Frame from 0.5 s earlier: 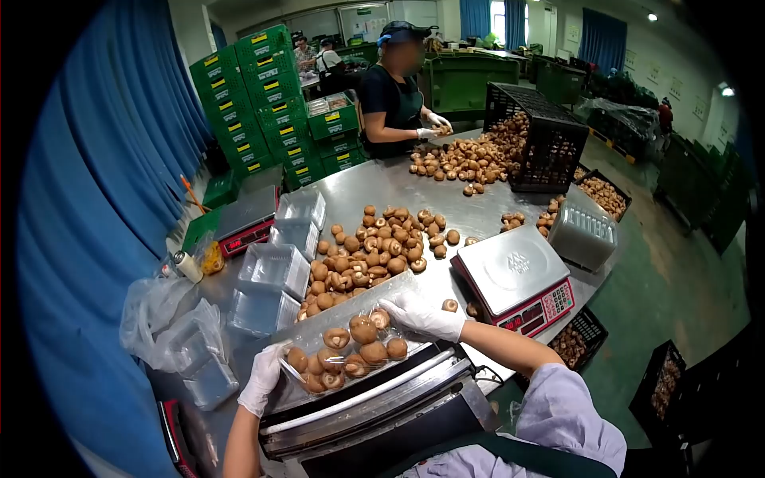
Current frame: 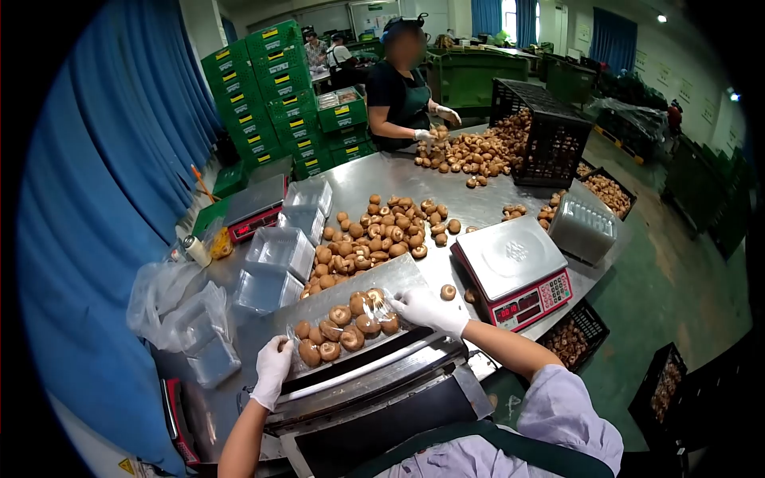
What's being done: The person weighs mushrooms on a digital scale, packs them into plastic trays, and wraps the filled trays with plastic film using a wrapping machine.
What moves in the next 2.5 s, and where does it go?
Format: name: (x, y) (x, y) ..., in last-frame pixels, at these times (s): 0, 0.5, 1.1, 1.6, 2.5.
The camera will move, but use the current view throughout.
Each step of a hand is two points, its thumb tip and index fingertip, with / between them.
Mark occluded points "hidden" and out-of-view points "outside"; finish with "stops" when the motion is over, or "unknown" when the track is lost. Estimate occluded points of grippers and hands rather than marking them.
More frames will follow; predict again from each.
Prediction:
film-wrapped clear tray of mushrooms: (345, 327) (393, 433) (417, 442) (443, 429) (556, 350)
left hand: (288, 338)/(288, 343) (335, 449)/(333, 442) (379, 431)/(386, 438) (413, 410)/(418, 413) (519, 362)/(507, 363)
right hand: (392, 299)/(398, 300) (443, 409)/(444, 403) (458, 424)/(459, 418) (449, 391)/(436, 401) (551, 354)/(528, 364)

